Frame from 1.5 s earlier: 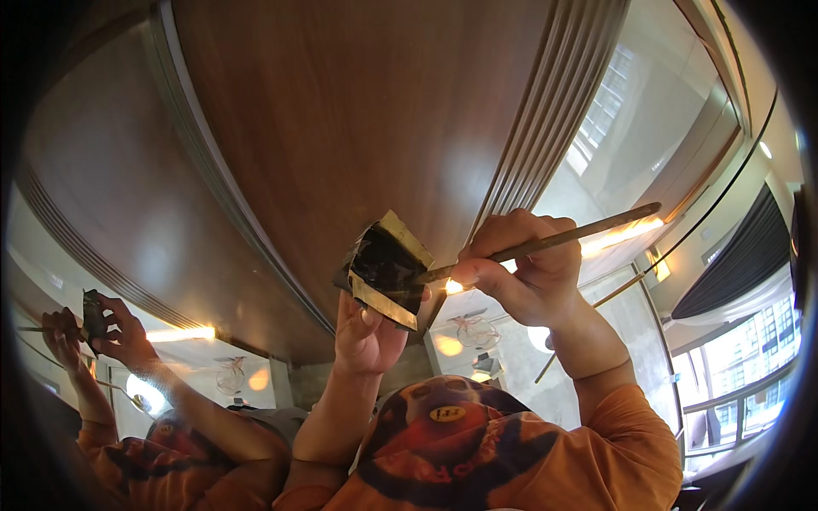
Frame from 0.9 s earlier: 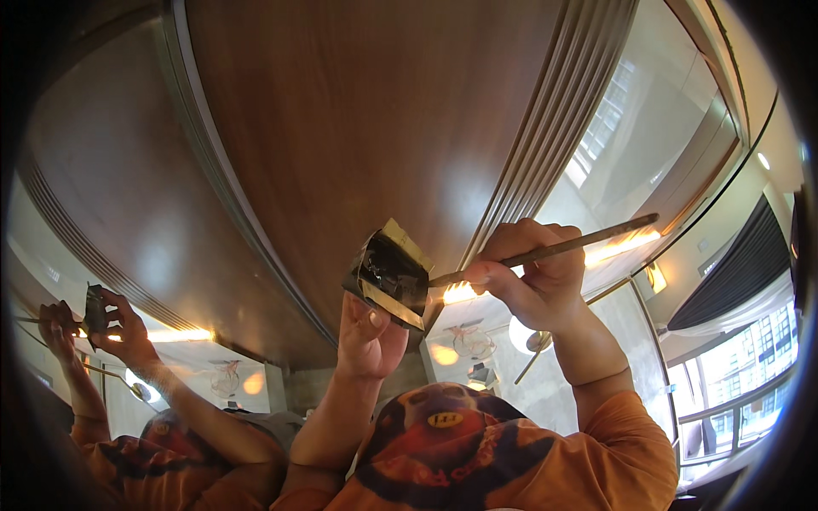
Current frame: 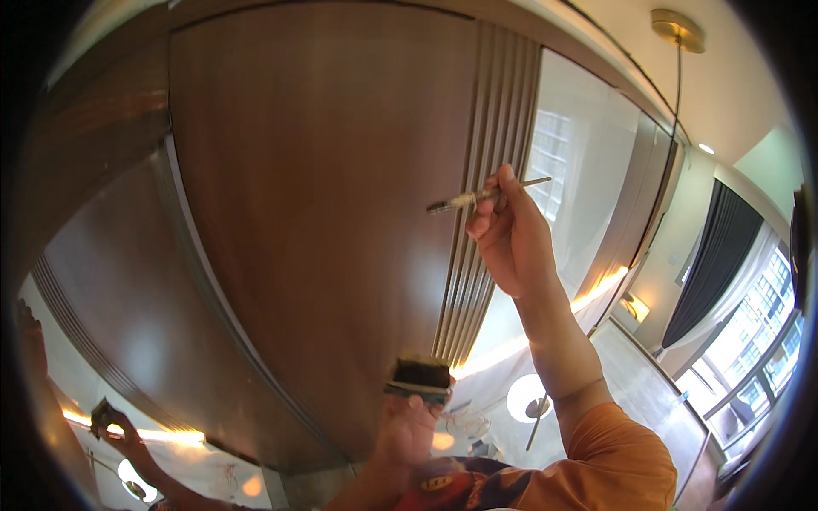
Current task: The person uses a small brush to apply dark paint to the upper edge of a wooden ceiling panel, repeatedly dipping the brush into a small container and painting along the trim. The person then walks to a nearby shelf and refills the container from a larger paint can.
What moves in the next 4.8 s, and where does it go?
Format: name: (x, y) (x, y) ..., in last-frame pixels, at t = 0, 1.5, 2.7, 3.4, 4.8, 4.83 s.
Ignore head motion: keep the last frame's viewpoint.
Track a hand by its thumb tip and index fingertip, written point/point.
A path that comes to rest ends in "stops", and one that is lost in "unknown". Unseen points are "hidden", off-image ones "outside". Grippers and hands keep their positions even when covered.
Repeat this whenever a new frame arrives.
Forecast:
small paint container with taped rim: (419, 381) (444, 388) (445, 388) (432, 392) (403, 381) (403, 380)
thin wooden paintbrush: (492, 193) outside outside (576, 8) (522, 335) (522, 335)
left hand: (417, 397)/(413, 364) (442, 404)/(445, 377) (442, 406)/(446, 378) (427, 410)/(438, 385) (391, 413)/(388, 369) (392, 412)/(388, 368)
right hand: (514, 169)/(496, 183) outside outside outside (475, 365)/(482, 356) (475, 364)/(483, 356)

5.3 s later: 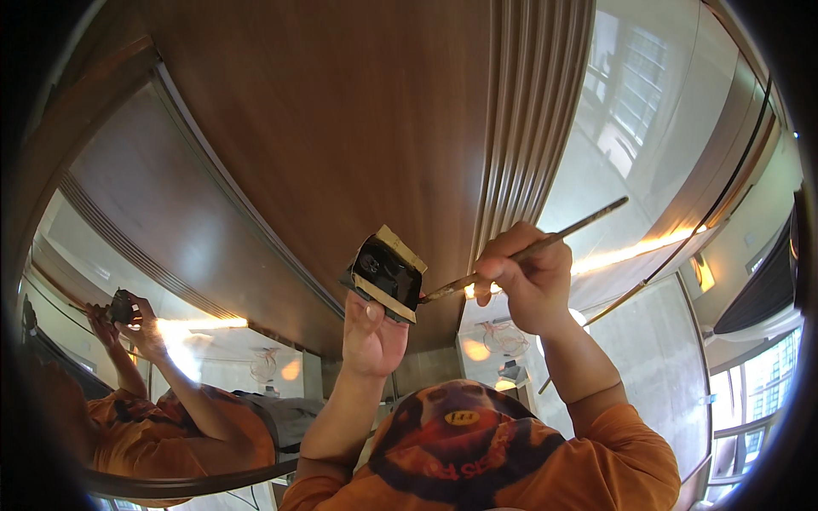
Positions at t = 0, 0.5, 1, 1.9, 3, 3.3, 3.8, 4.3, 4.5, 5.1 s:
small paint container with taped rim: (385, 275) (390, 261) (425, 311) (433, 332) (433, 334) (411, 305) (374, 268) (376, 272) (377, 272) (377, 245)
thin wooden paintbrush: (524, 253) (484, 221) outside hidden hidden hidden (533, 222) (507, 253) (513, 237) (509, 191)
left hand: (365, 309)/(377, 262) (374, 293)/(394, 249) (413, 327)/(428, 301) (424, 338)/(441, 313) (420, 339)/(442, 315) (388, 327)/(409, 295) (341, 301)/(370, 253) (349, 306)/(370, 256) (345, 306)/(369, 256) (364, 277)/(376, 230)
right hand: (479, 262)/(485, 270) (505, 200)/(487, 213) outside unknown

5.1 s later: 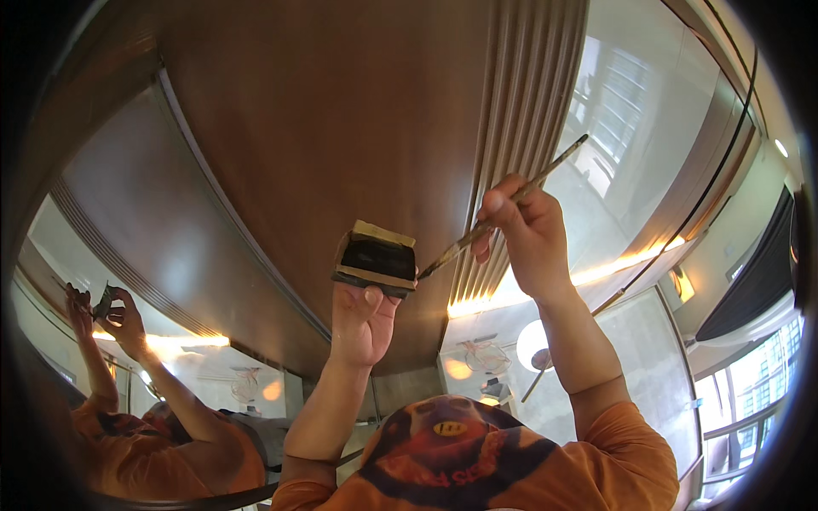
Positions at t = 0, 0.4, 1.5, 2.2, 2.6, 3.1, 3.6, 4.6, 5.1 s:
small paint container with taped rim: (377, 259) (346, 78) (365, 87) (367, 88) (368, 90) (366, 89) (366, 88) (358, 92) (297, 90)
thin wooden paintbrush: (504, 208) (571, 41) hidden outside outside hidden hidden (507, 6) (463, 94)
left hand: (366, 290)/(375, 245) (317, 96)/(356, 74) (330, 99)/(393, 69) (332, 103)/(394, 76) (333, 105)/(394, 76) (333, 108)/(393, 76) (332, 105)/(394, 75) (323, 102)/(381, 73) (291, 114)/(331, 68)
right hand: (486, 195)/(481, 213) (579, 32)/(558, 31) unknown

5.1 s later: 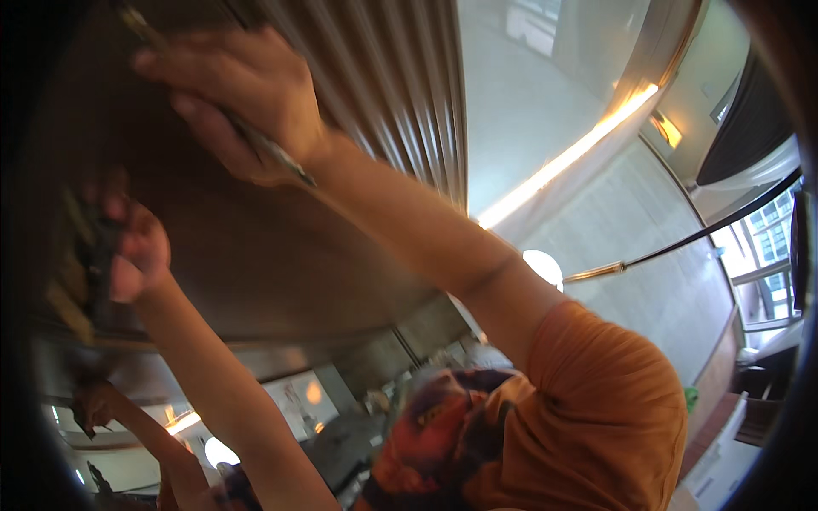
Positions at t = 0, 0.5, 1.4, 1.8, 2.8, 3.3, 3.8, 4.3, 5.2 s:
small paint container with taped rim: (82, 262) (88, 226) (133, 228) (167, 215) (158, 222) (125, 234) (132, 248) (132, 254) (129, 260)
thin wooden paintbrush: (215, 100) (238, 126) (329, 223) (194, 223) (253, 151) hidden hidden hidden hidden
left hand: (98, 288)/(93, 191) (89, 271)/(84, 162) (116, 308)/(140, 143) (144, 276)/(154, 142) (141, 289)/(152, 155) (119, 300)/(136, 167) (105, 256)/(127, 203) (95, 251)/(139, 198) (94, 262)/(139, 203)
right hand: (190, 105)/(166, 66) (261, 85)/(245, 2) (303, 245)/(286, 185) (155, 266)/(141, 244) (167, 253)/(156, 241) unknown

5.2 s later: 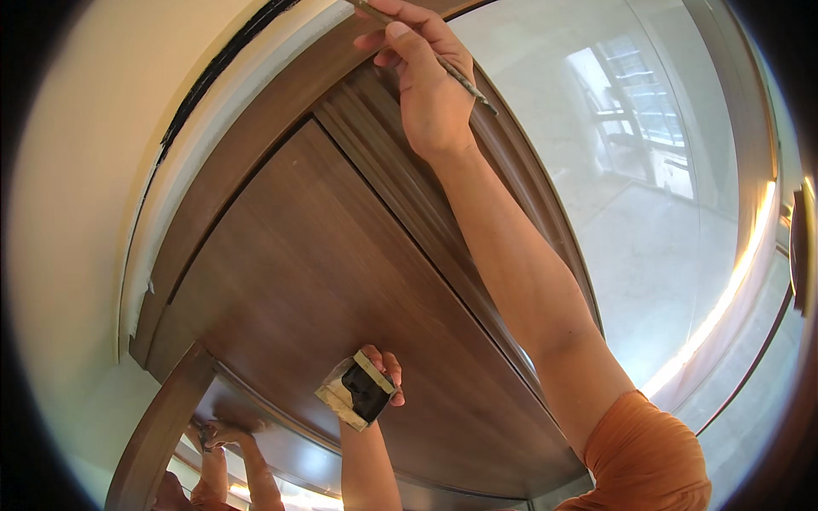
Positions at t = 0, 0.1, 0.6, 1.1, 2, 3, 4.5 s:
thin wooden paintbrush: (415, 41) (422, 39) (418, 43) (376, 61) (388, 58) (370, 62) (341, 86)
right hand: (397, 26)/(375, 9) (408, 19)/(388, 1) (402, 23)/(384, 5) (350, 50)/(332, 33) (373, 42)/(357, 21) (349, 54)/(336, 34) (319, 72)/(302, 63)

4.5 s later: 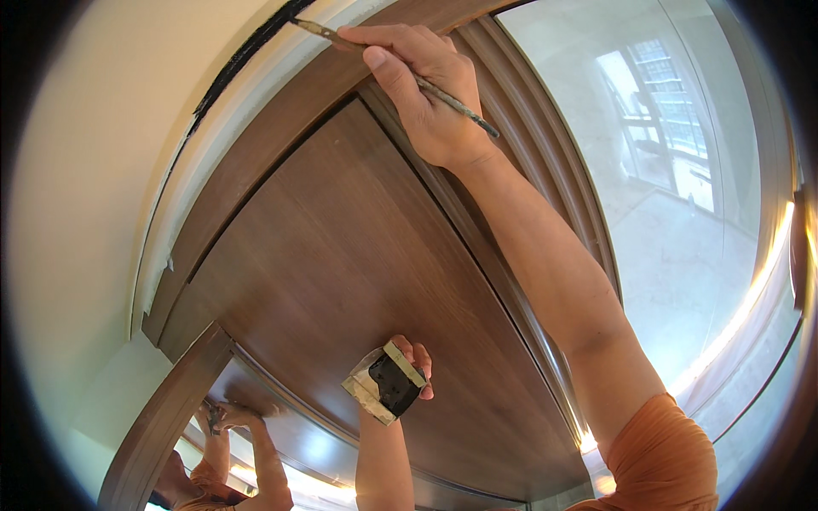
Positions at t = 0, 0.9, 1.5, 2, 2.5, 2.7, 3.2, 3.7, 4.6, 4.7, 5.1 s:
small paint container with taped rim: (386, 382) (386, 383) (392, 381) (401, 374) (400, 370) (401, 368) (391, 360) (394, 370) stops
thin wooden paintbrush: (394, 68) (414, 54) (449, 126) (478, 337) (481, 336) (472, 342) (472, 260) (360, 126) (354, 119) (358, 116) (362, 116)
left hand: (357, 369)/(405, 359) (357, 370)/(406, 358) (359, 364)/(405, 359) (375, 402)/(406, 327) (379, 405)/(411, 330) (378, 403)/(413, 331) (371, 389)/(412, 331) (368, 395)/(411, 341) (369, 394)/(411, 344) (369, 380)/(412, 347) (369, 363)/(412, 348)
right hand: (373, 52)/(353, 42) (397, 30)/(377, 17) (417, 121)/(414, 95) (428, 381)/(429, 368) (432, 372)/(433, 368) (429, 373)/(431, 370) (424, 287)/(429, 281) (352, 117)/(314, 97) (332, 102)/(301, 82) (335, 98)/(306, 77) (337, 96)/(309, 73)

